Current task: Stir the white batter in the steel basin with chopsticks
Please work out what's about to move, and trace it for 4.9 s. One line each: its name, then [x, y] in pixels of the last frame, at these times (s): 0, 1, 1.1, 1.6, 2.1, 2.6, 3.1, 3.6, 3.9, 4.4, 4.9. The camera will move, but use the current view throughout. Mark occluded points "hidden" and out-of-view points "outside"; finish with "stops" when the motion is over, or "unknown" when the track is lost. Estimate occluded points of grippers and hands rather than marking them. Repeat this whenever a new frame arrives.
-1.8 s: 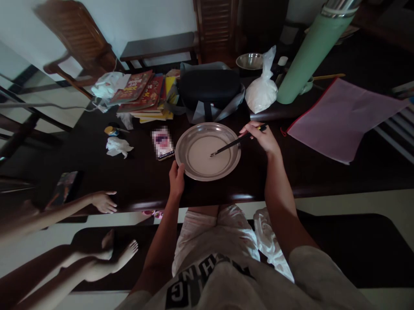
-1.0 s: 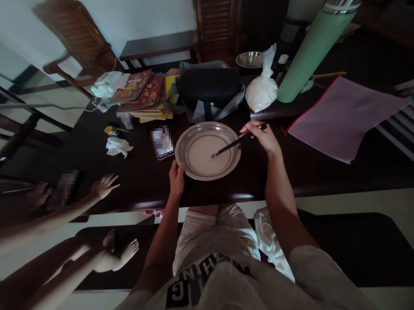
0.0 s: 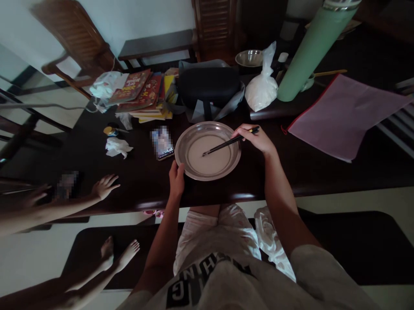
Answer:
pair of black chopsticks: [231, 142] [241, 140] [235, 144] [231, 142] [233, 139] [237, 138] [239, 141] [234, 144] [239, 142] [233, 144] [231, 143]

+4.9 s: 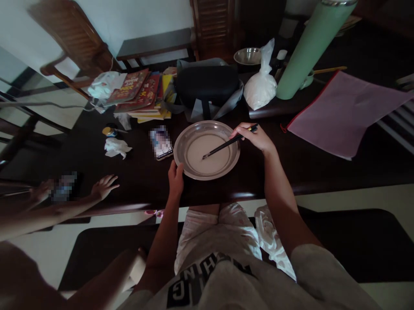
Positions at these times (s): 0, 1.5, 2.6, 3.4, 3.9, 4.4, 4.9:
pair of black chopsticks: [230, 142] [239, 139] [235, 137] [233, 138] [238, 136] [236, 141] [231, 141]

